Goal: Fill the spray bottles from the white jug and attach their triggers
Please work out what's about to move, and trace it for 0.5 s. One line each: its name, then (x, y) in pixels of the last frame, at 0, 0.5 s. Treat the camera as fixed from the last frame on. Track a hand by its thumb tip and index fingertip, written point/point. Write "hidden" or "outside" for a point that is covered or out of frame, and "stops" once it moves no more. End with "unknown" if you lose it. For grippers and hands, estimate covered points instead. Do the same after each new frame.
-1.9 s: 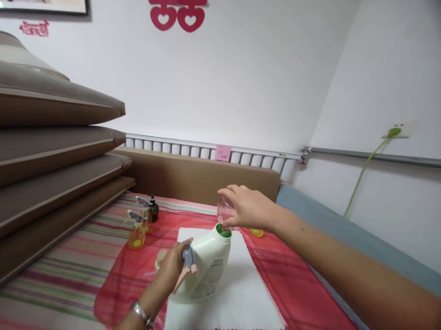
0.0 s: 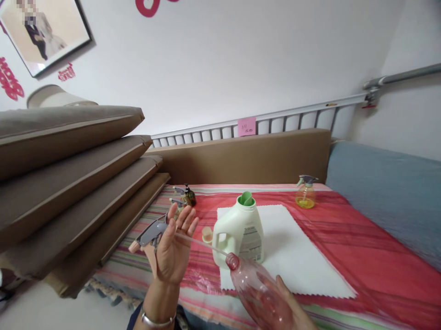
pink spray bottle: (260, 293) (244, 285)
gray and pink spray trigger: (152, 236) (180, 250)
left hand: (172, 217)/(174, 205) (205, 239)/(215, 234)
right hand: (272, 278)/(256, 273) (265, 268)/(254, 257)

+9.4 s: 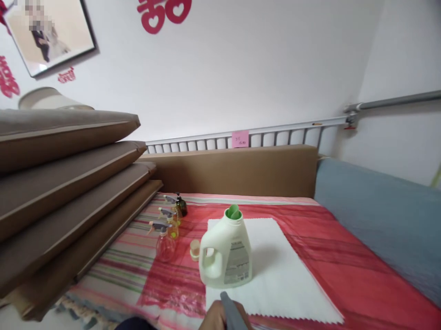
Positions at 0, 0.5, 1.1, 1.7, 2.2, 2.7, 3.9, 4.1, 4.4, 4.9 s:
white detergent jug: (228, 251) (228, 251) (228, 251) (228, 251) (228, 251) (228, 251) (230, 251) (234, 251) (240, 251) (241, 252)
yellow ribbed spray bottle: hidden (229, 327) outside outside outside outside (310, 284) (321, 249) (312, 224) (307, 217)
gray and green spray trigger: hidden (195, 283) (183, 273) (192, 298) (193, 294) (166, 289) (209, 249) (217, 250) (224, 248) (226, 249)

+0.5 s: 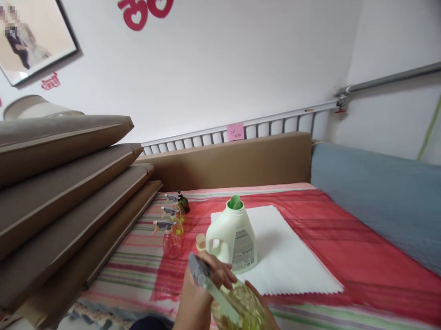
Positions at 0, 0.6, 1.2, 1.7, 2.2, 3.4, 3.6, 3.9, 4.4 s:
white detergent jug: (233, 237) (233, 237) (233, 237) (233, 237) (233, 237) (235, 242) (239, 241) (244, 240) (245, 241)
yellow ribbed spray bottle: (240, 310) (239, 314) outside outside (258, 326) (312, 262) (320, 229) (309, 206) (304, 201)
gray and green spray trigger: (204, 274) (191, 265) (202, 287) (203, 282) (176, 279) (215, 242) (222, 242) (229, 239) (231, 240)
left hand: (224, 275)/(218, 281) (211, 263)/(205, 273) (227, 286)/(223, 293) (223, 266)/(226, 287) (213, 260)/(215, 274) (219, 245)/(220, 230) (220, 243)/(223, 226) (224, 240)/(229, 220) (223, 240)/(230, 220)
right hand: (237, 291)/(218, 289) (259, 313)/(229, 295) (278, 323)/(239, 300) outside/(252, 296) (281, 322)/(258, 300) (336, 260)/(315, 254) (346, 224)/(330, 218) (326, 196)/(315, 195) (317, 187)/(311, 189)

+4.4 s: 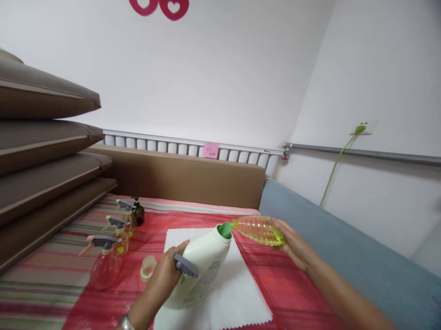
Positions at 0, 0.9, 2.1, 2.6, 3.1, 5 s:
white detergent jug: (200, 268) (200, 267) (189, 268) (188, 264) stops
yellow ribbed spray bottle: (259, 230) (257, 220) (212, 207) (235, 256) (201, 325) (119, 293)
gray and green spray trigger: (185, 265) (186, 264) (170, 270) (121, 256) (71, 275) (115, 264)
left hand: (177, 266)/(189, 241) (177, 264)/(188, 241) (165, 273)/(175, 249) (134, 251)/(138, 235) (101, 252)/(116, 235) (128, 263)/(122, 267)
right hand: (271, 219)/(266, 220) (262, 205)/(263, 207) (208, 213)/(207, 189) (247, 248)/(234, 240) (224, 308)/(212, 296) unknown

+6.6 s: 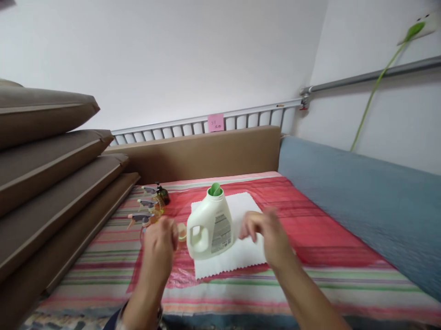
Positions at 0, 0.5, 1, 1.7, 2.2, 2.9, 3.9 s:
yellow ribbed spray bottle: (160, 253) (160, 253) (160, 253) (157, 255) (159, 245) (168, 245) (137, 243)
gray and green spray trigger: (153, 234) (153, 234) (153, 234) (156, 235) (165, 235) (160, 232) (168, 250)
left hand: (167, 218)/(174, 251) (187, 228)/(186, 257) (173, 258)/(174, 294) (154, 241)/(146, 234) (162, 240)/(157, 231) (172, 247)/(165, 235) (146, 239)/(131, 236)
right hand: (270, 208)/(258, 244) (241, 217)/(243, 252) (229, 239)/(238, 278) unknown

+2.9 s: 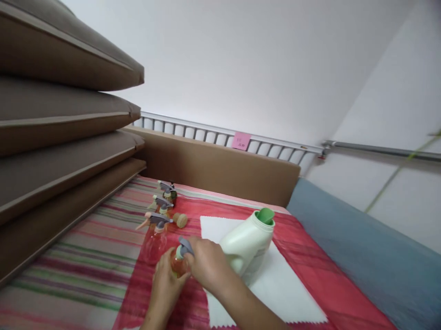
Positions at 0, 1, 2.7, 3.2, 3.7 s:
white detergent jug: (247, 247) (247, 247) hidden hidden (285, 271)
yellow ribbed spray bottle: (178, 263) (149, 253) (218, 249) (220, 253) (220, 254)
gray and green spray trigger: (185, 247) (176, 269) stops
left hand: (185, 267)/(175, 248) (165, 250)/(141, 239) (224, 264)/(216, 238) (225, 267)/(217, 241) (225, 269)/(218, 242)
right hand: (188, 254)/(187, 252) (188, 307)/(181, 283) unknown

